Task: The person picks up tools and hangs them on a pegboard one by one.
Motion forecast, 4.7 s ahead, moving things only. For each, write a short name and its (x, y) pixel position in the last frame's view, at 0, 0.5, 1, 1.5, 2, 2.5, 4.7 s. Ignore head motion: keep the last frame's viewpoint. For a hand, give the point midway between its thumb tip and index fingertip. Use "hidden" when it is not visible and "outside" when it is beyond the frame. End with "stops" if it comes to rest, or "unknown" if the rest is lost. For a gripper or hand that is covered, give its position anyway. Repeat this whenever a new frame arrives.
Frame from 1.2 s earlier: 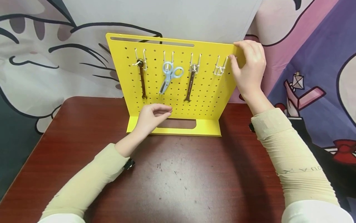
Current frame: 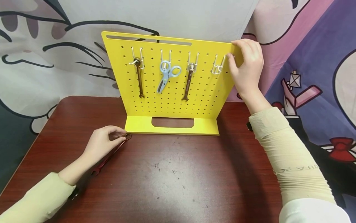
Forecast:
red combination wrench: (111, 155) (111, 155) (111, 154) (112, 153) (113, 154) (114, 156) (184, 130)
left hand: (124, 137) (119, 144) (118, 146) (119, 146) (120, 147) (122, 149) (187, 123)

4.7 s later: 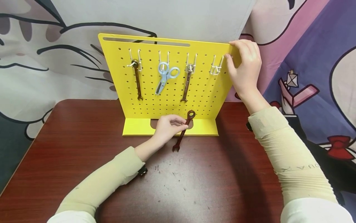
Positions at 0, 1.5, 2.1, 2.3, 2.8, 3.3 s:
red combination wrench: (184, 131) (210, 93) (210, 90) (211, 89) (210, 86) (210, 86)
left hand: (186, 125) (213, 85) (212, 81) (213, 80) (211, 81) (203, 92)

